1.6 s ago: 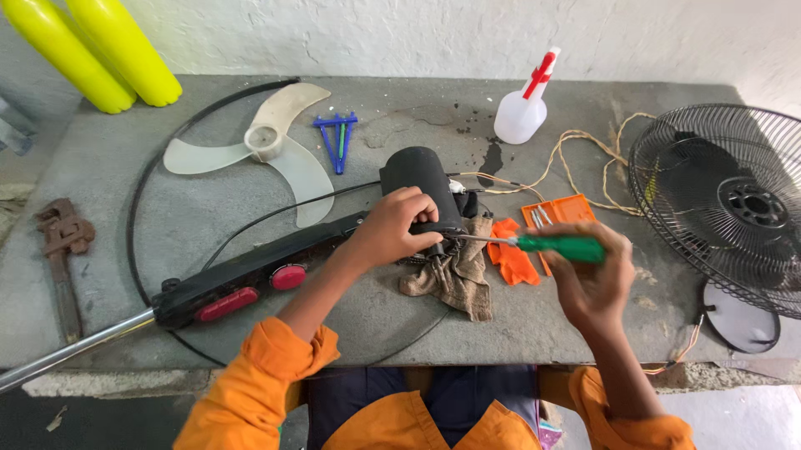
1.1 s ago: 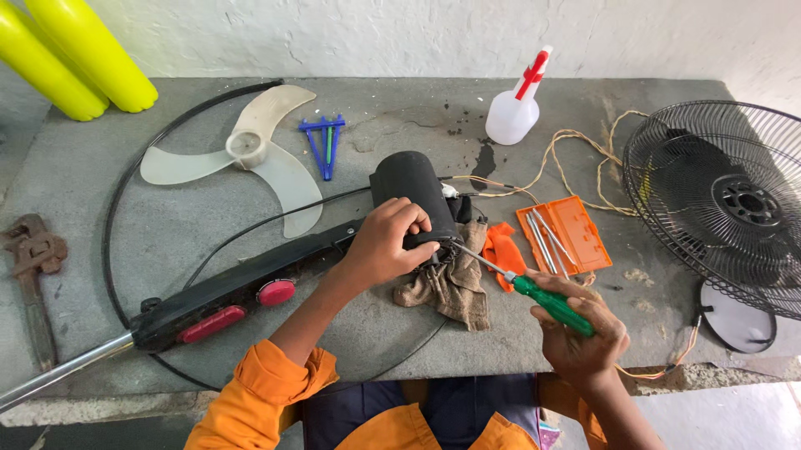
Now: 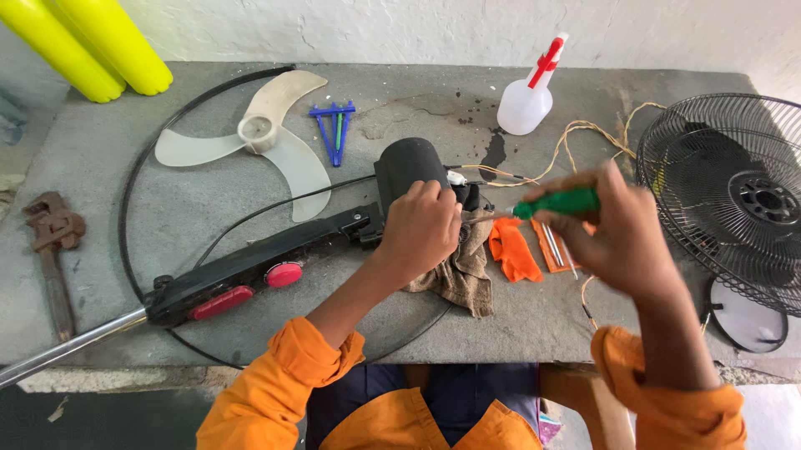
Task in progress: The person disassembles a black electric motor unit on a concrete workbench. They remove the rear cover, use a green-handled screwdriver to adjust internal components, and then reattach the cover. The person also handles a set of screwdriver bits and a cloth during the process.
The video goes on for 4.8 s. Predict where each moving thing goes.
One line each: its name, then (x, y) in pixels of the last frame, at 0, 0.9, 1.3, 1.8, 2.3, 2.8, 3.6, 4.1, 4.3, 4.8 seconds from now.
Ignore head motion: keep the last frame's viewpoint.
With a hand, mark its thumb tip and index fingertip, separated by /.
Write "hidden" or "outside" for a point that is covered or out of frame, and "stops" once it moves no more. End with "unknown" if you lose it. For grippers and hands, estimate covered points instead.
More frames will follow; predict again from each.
green-handled screwdriver: (536, 207) (543, 211) (543, 221) (546, 198) (527, 159) (555, 182) (549, 233) stops
left hand: (459, 207)/(445, 213) (458, 212)/(443, 216) (454, 218)/(446, 200) (453, 221)/(443, 211) (438, 231)/(452, 222) (447, 234)/(448, 216) stops
right hand: (541, 215)/(565, 193) (552, 214)/(576, 193) (549, 229)/(574, 207) (558, 198)/(577, 175) (541, 151)/(544, 124) (569, 177)/(585, 149) (566, 238)/(600, 224) stops

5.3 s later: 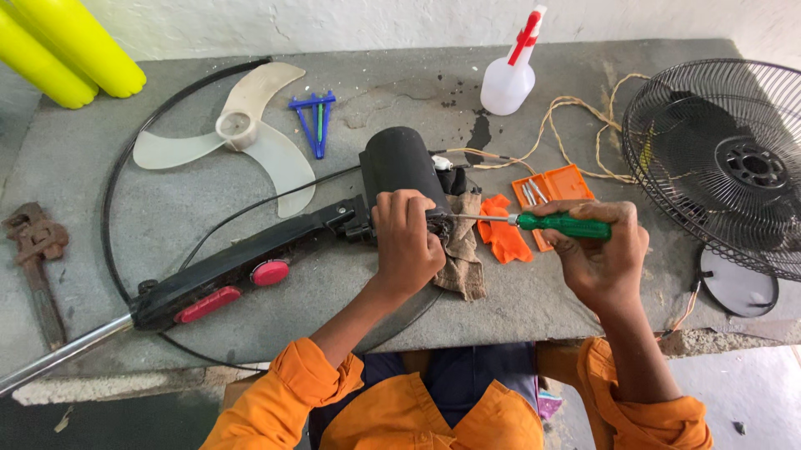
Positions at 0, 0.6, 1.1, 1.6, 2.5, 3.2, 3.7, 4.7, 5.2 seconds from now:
green-handled screwdriver: (532, 221) (531, 224) (590, 243) (558, 250) (507, 223) (514, 219) (530, 208) (515, 184) (480, 145)
black fan motor with stand pole: (288, 234) (289, 238) (291, 241) (321, 231) (401, 214) stops
left hand: (422, 234)/(430, 207) (421, 234)/(432, 209) (336, 270)/(316, 213) (347, 246)/(336, 208) (382, 262)/(353, 215) (367, 266)/(353, 223) stops
right hand: (547, 226)/(583, 215) (544, 228)/(582, 215) (604, 216)/(632, 195) (573, 223)/(603, 204) (499, 224)/(515, 211) (510, 212)/(527, 215) (532, 210)/(549, 204) (522, 167)/(538, 165) (452, 139)/(471, 142)

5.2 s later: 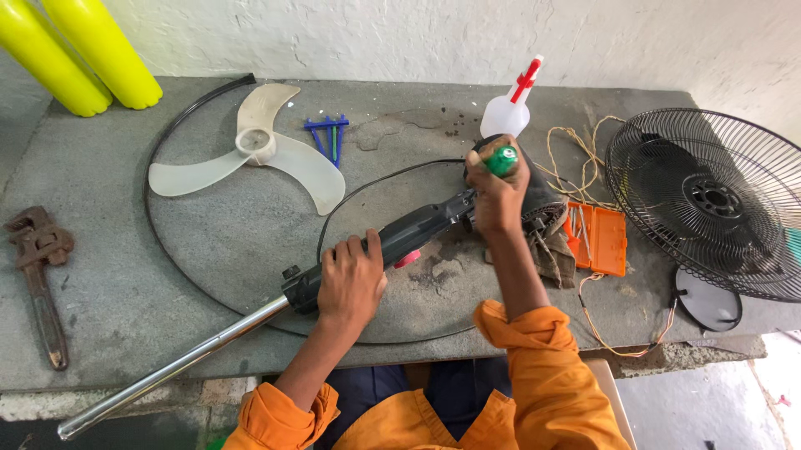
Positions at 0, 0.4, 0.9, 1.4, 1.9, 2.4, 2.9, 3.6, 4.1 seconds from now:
green-handled screwdriver: (498, 165) (504, 162) (512, 159) (514, 148) (504, 133) (541, 152) (472, 246) (445, 290) (450, 283)
brown cloth rag: (553, 259) (553, 259) (553, 259) (553, 259) (553, 259) (553, 259) (553, 259) (553, 259) (530, 256)
left hand: (377, 277)/(367, 231) (377, 278)/(366, 233) (374, 278)/(364, 233) (374, 275)/(366, 232) (377, 275)/(366, 231) (383, 275)/(366, 226) (368, 278)/(348, 236) (343, 250)/(315, 249) (344, 256)/(315, 253)
right hand: (472, 158)/(489, 162) (476, 165)/(494, 164) (482, 167)/(499, 162) (499, 158)/(506, 155) (505, 148)/(503, 144) (518, 151)/(528, 141) (455, 254)/(468, 236) (468, 313)/(465, 301) (561, 250)/(568, 225)

